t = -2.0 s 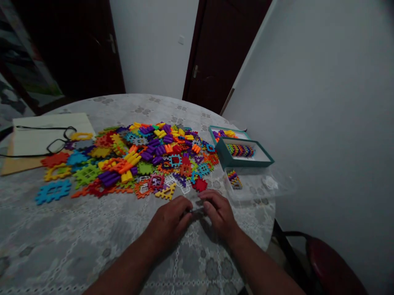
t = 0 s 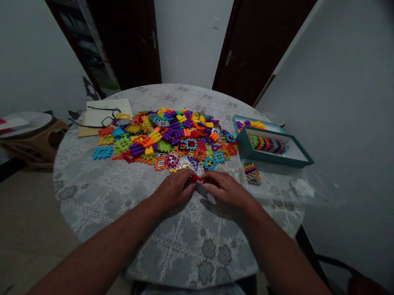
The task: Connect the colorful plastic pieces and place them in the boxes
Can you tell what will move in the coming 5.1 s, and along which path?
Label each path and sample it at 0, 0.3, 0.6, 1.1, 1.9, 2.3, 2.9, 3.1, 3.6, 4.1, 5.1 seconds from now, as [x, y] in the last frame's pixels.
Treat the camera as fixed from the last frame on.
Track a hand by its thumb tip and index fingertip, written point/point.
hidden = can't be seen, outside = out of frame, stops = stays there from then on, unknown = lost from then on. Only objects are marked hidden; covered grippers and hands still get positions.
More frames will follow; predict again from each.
stack of gray, red and blue plastic gear pieces: [200, 187] [200, 180] stops
blue plastic gear piece: [210, 164] [210, 164] [210, 164] [214, 164] [200, 177] [199, 179] hidden hidden hidden hidden hidden
blue plastic gear piece: [219, 157] [219, 157] [219, 157] [219, 157] [219, 157] [219, 157] [219, 157] [219, 157] [220, 158] [214, 161] [201, 171]
left hand: [193, 185]/[196, 180] [194, 185]/[195, 184] [196, 184]/[198, 183] [195, 184]/[199, 180] [194, 183]/[196, 182] [195, 184]/[196, 183] [193, 184]/[199, 171] [193, 184]/[199, 172] [194, 185]/[198, 177] stops
right hand: [203, 187]/[200, 185] [203, 183]/[200, 182] [202, 182]/[199, 178] [214, 170]/[212, 167] [208, 168]/[204, 162] [212, 170]/[209, 168] [209, 174]/[209, 180] [205, 173]/[205, 181] [219, 167]/[217, 160] [221, 171]/[222, 169] [208, 176]/[209, 178]

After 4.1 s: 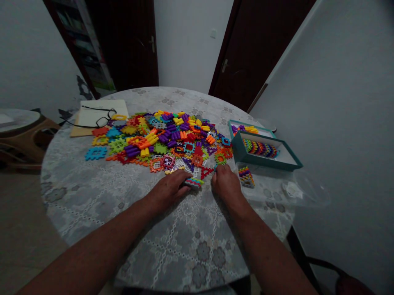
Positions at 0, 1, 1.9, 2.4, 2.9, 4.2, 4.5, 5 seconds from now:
blue plastic gear piece: [210, 164] [197, 173] hidden hidden hidden hidden hidden hidden
left hand: [190, 188]/[194, 180] [189, 188]/[194, 182] [188, 188]/[193, 176] [189, 188]/[195, 174] [189, 189]/[195, 175] [187, 189]/[194, 174] [187, 188]/[194, 169] [187, 188]/[193, 168]
right hand: [217, 173]/[217, 172] [204, 178]/[204, 181] [202, 182]/[196, 182] [201, 184]/[194, 183] [201, 168]/[197, 164] [195, 172]/[202, 182] [197, 174]/[196, 177] [200, 175]/[196, 176]

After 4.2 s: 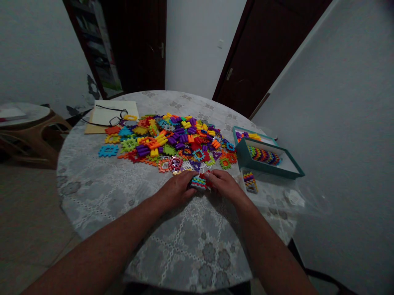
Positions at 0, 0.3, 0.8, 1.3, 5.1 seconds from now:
stack of gray, red and blue plastic gear pieces: [199, 183] [198, 181] [198, 181] [199, 180] [252, 147]
left hand: [194, 190]/[201, 176] [194, 189]/[201, 171] [194, 189]/[200, 170] [194, 188]/[199, 168] [196, 187]/[198, 185]
right hand: [203, 174]/[208, 184] [204, 176]/[202, 179] [207, 177]/[203, 178] [200, 188]/[198, 176] [251, 145]/[253, 147]

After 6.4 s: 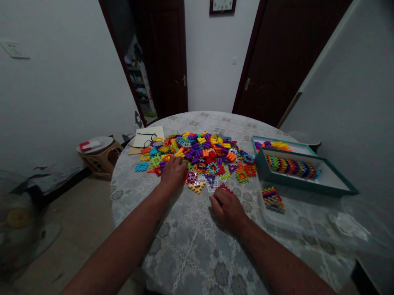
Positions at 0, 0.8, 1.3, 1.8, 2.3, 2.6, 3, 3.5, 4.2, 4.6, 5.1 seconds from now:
stack of green, white and orange plastic gear pieces: hidden [207, 180] [191, 182] [206, 196] [209, 193] [208, 197] [186, 175] [178, 189] [183, 197] stops
left hand: [183, 169]/[188, 164] [204, 181]/[206, 181] [189, 179]/[194, 175] [204, 196]/[205, 192] [206, 195]/[210, 188] [209, 199]/[211, 194] [186, 179]/[183, 176] [176, 192]/[177, 188] [181, 200]/[183, 197] [180, 198]/[184, 189] [179, 197]/[184, 186]
right hand: [212, 198]/[215, 206] [227, 186]/[223, 183] [216, 196]/[214, 188] [220, 190]/[221, 190] [215, 194]/[212, 196] [213, 200]/[212, 197] [218, 194]/[213, 190] [201, 199]/[197, 192] [195, 190]/[192, 188] [191, 194]/[189, 195] [191, 192]/[190, 195]

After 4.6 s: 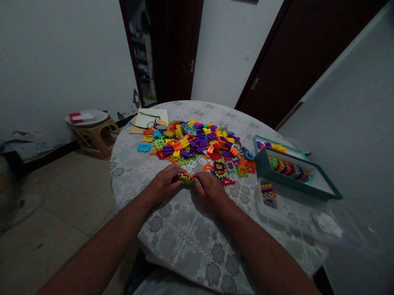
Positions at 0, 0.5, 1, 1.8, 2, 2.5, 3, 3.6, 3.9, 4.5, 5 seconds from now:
right hand: [195, 180]/[191, 180] [194, 178]/[192, 181] [223, 170]/[218, 163] [198, 178]/[194, 176] [196, 179]/[192, 175] [216, 172]/[209, 164] [228, 171]/[224, 168] [205, 179]/[202, 179] [203, 174]/[199, 173] [198, 178]/[193, 175] [195, 179]/[191, 175]

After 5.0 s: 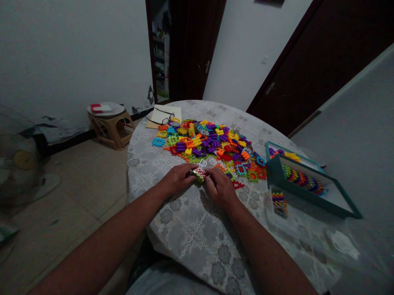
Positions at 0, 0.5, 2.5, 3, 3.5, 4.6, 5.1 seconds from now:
stack of green, white and orange plastic gear pieces: [199, 174] [200, 172] [284, 170] [286, 170] [287, 170] stops
dark purple and green plastic gear piece: hidden [228, 174] [228, 174] [228, 174] [228, 174] [231, 178] [220, 177]
left hand: [194, 178]/[200, 168] [197, 178]/[200, 166] [197, 176]/[195, 173] [198, 176]/[196, 173] [197, 175]/[197, 173] [198, 179]/[200, 176] [216, 178]/[218, 177]
right hand: [206, 178]/[202, 173] [201, 177]/[201, 170] [282, 169]/[281, 170] [284, 174]/[289, 176] [293, 170]/[294, 174] [234, 178]/[230, 175] [226, 179]/[223, 171]

